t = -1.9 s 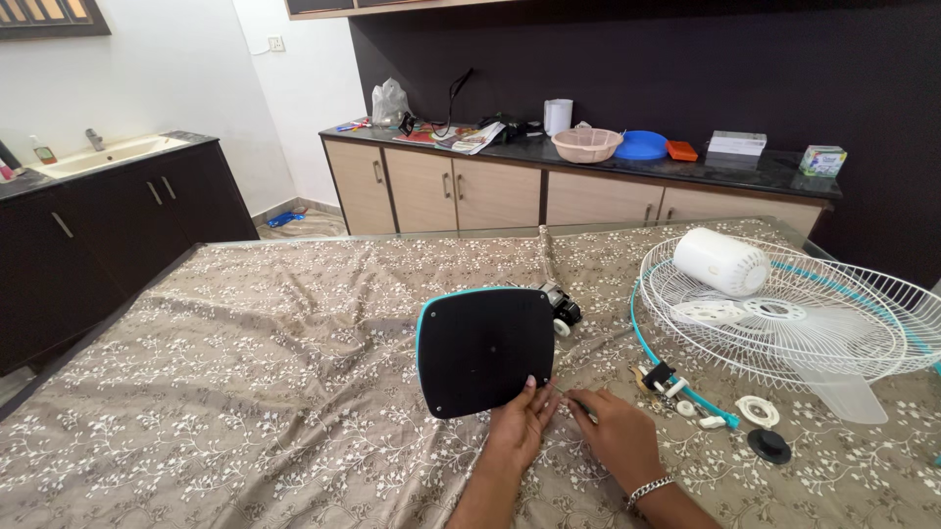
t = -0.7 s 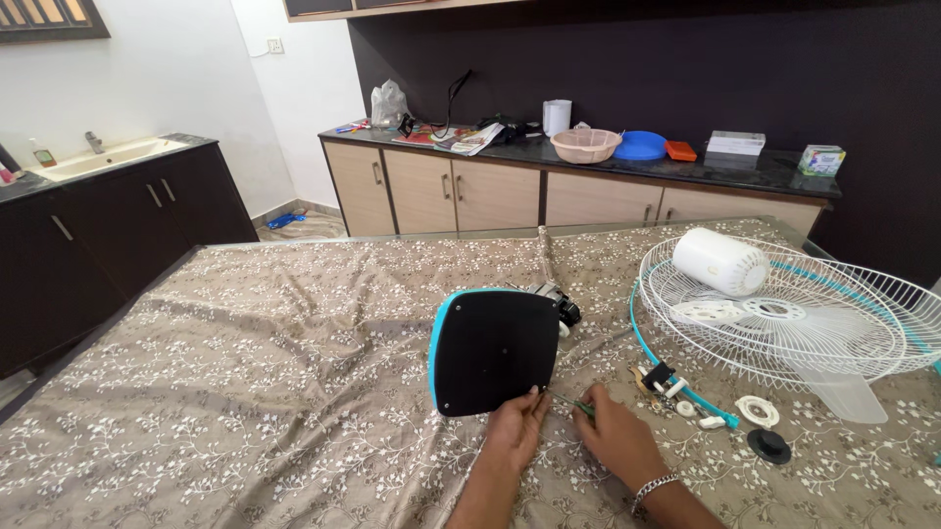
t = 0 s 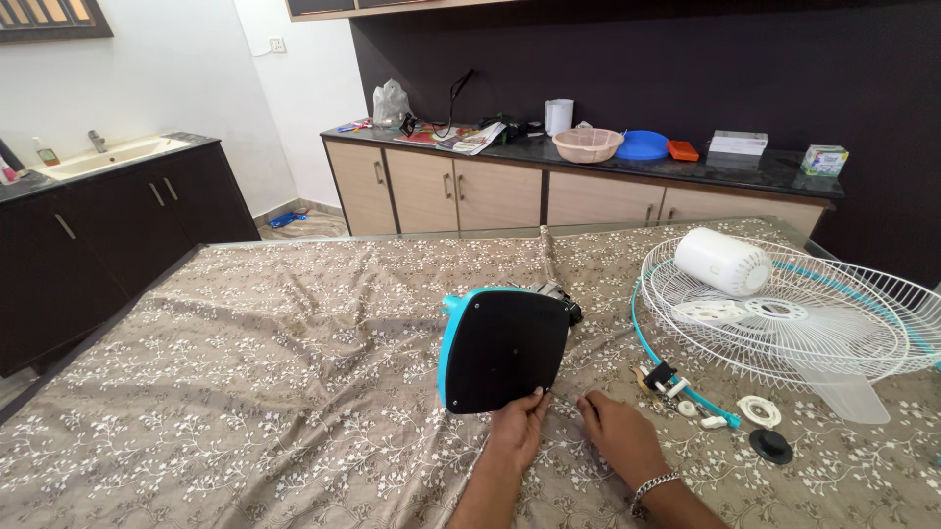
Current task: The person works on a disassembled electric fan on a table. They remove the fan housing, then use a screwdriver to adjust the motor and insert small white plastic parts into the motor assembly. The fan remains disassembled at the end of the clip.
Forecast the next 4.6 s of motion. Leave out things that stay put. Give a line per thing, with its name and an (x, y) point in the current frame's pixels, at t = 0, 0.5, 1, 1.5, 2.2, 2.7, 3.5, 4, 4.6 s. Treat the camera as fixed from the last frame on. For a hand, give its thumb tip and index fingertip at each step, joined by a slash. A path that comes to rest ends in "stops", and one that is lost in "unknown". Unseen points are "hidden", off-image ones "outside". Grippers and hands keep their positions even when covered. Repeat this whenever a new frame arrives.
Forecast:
turquoise fan base with black underside: (501, 350) (499, 347) (501, 347) (501, 348) (510, 347) (501, 344) (505, 346) (512, 347) (521, 348)
left hand: (538, 392)/(528, 375) (537, 389)/(529, 375) (539, 390)/(530, 374) (538, 392)/(529, 376) (541, 395)/(532, 375) (539, 390)/(529, 376) (544, 389)/(532, 374) (544, 390)/(536, 371) (552, 389)/(548, 384)

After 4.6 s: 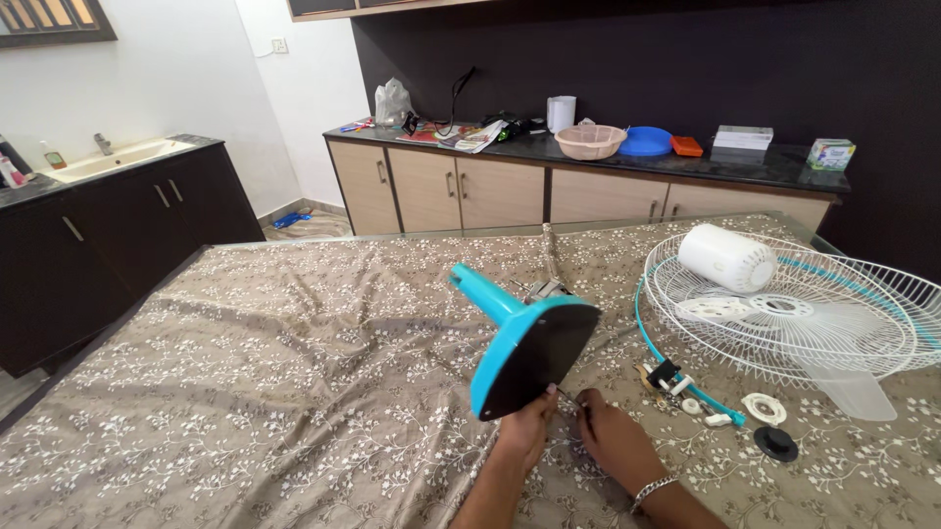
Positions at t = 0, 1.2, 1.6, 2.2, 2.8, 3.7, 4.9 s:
turquoise fan base with black underside: (525, 345) (514, 339) (513, 336) (517, 342) (522, 343) (527, 341) (508, 322)
left hand: (556, 387)/(552, 382) (555, 386)/(542, 371) (555, 390)/(542, 376) (554, 388)/(540, 370) (556, 389)/(545, 372) (558, 388)/(548, 372) (538, 374)/(525, 362)

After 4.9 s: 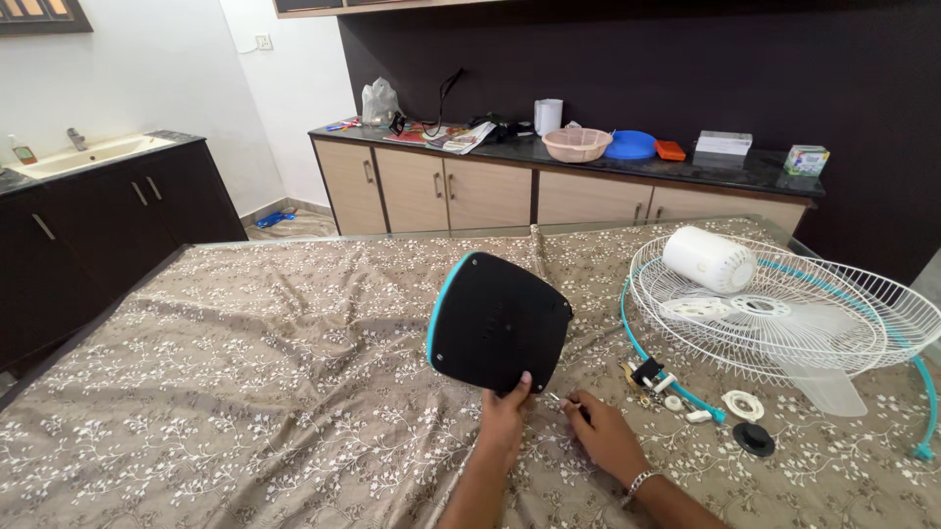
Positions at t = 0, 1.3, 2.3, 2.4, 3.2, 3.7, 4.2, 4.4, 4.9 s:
turquoise fan base with black underside: (498, 323) (532, 353) (410, 355) (398, 359) (356, 353) (361, 343) stops
green-handled screwdriver: (581, 411) (621, 386) (598, 393) (600, 395) (602, 404) (624, 389) (609, 369) stops
left hand: (528, 375)/(515, 363) (501, 405)/(527, 379) (388, 374)/(376, 341) (371, 370)/(363, 335) (319, 338)/(321, 303) (498, 361)/(500, 349) (507, 372)/(506, 370) (537, 357)/(537, 353) (509, 341)/(478, 318)
right hand: (566, 405)/(569, 405) (603, 373)/(599, 376) (593, 400)/(585, 370) (592, 404)/(589, 369) (601, 408)/(587, 386) (588, 412)/(614, 390) (580, 413)/(592, 401) (582, 413)/(591, 403) (575, 418)/(582, 408)

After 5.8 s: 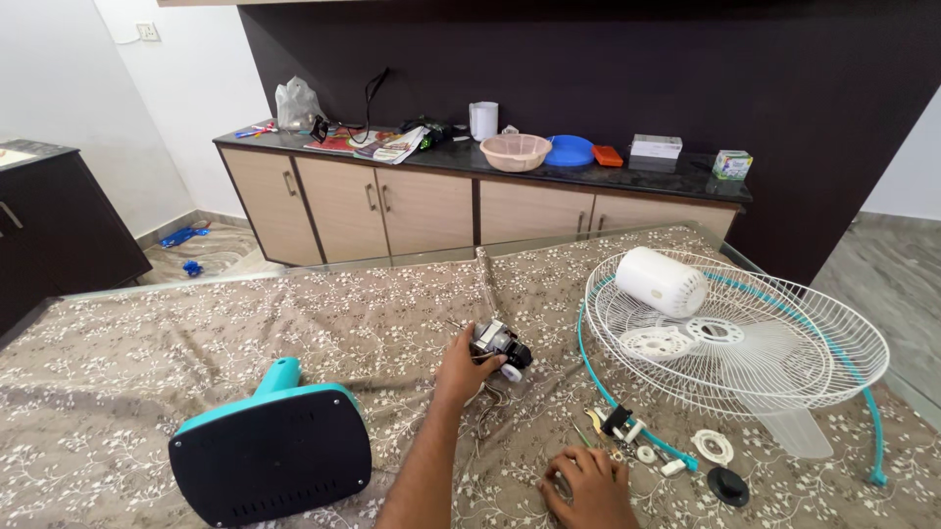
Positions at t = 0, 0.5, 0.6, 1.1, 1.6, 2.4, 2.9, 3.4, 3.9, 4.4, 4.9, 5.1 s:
fan motor assembly with white bracket: (498, 347) (501, 345) (501, 346) (507, 355) (528, 385) (539, 399) (531, 402) (528, 412) (528, 411) (538, 423) (547, 424) (546, 425)
left hand: (503, 361)/(469, 323) (501, 360)/(471, 323) (501, 361)/(472, 327) (507, 367)/(476, 334) (522, 399)/(508, 354) (527, 408)/(526, 362) (544, 451)/(539, 397) (545, 452)/(538, 406) (545, 457)/(541, 410) (550, 472)/(552, 423) (557, 473)/(545, 410) (554, 469)/(544, 408)
right hand: (543, 489)/(551, 474) (545, 487)/(553, 474) (544, 487)/(552, 474) (541, 462)/(557, 430) (541, 442)/(562, 397) (549, 446)/(567, 420) (552, 452)/(562, 417) (556, 457)/(562, 428) (554, 461)/(564, 436) (582, 463)/(584, 444) (673, 448)/(674, 438) (673, 452)/(668, 443)

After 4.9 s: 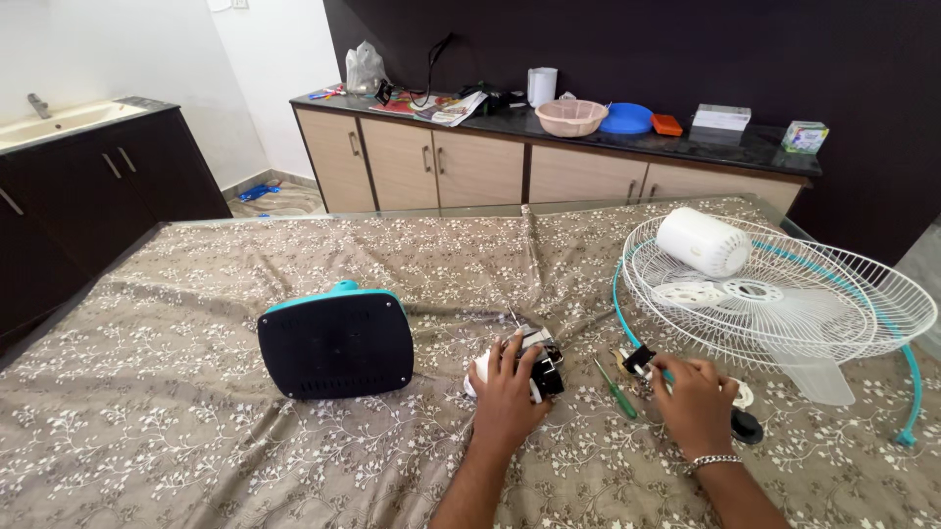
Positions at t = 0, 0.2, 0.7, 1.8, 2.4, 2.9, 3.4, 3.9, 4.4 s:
left hand: (549, 407)/(535, 349) (546, 403)/(534, 347) (542, 399)/(530, 346) (540, 402)/(528, 347) (537, 400)/(527, 345) stops
right hand: (655, 377)/(656, 368) (655, 380)/(651, 373) (658, 382)/(632, 376) (639, 391)/(645, 382) (637, 388)/(641, 382) (637, 388)/(641, 383) (639, 386)/(641, 381) (639, 381)/(638, 381) (625, 395)/(629, 387)

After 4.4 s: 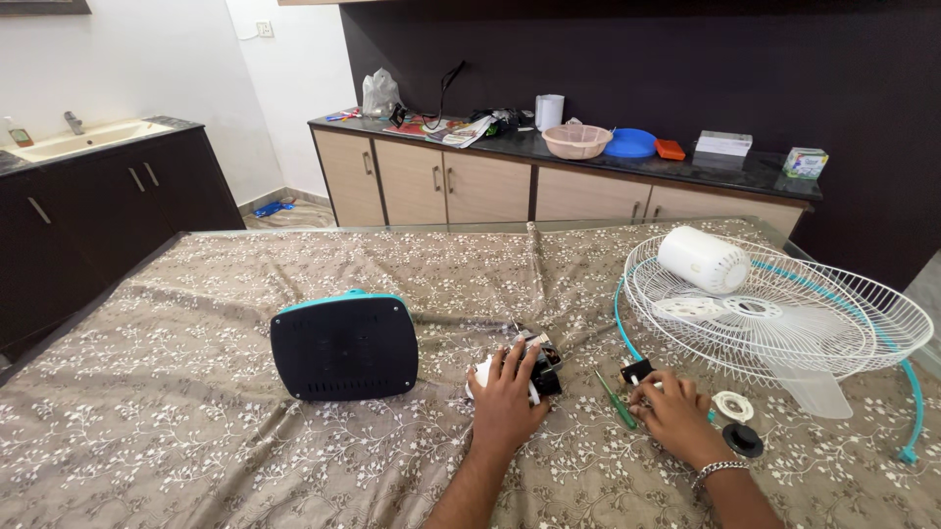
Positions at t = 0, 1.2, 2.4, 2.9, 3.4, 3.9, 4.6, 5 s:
left hand: (544, 402)/(533, 345) (546, 412)/(536, 347) (548, 412)/(538, 349) (547, 408)/(526, 344) (528, 399)/(516, 344) (528, 391)/(521, 354) (513, 383)/(520, 364) (525, 398)/(526, 369)
right hand: (630, 412)/(636, 405) (623, 407)/(631, 403) (631, 403)/(629, 402) (628, 397)/(642, 395) (617, 391)/(628, 392) (604, 402)/(602, 396) stops

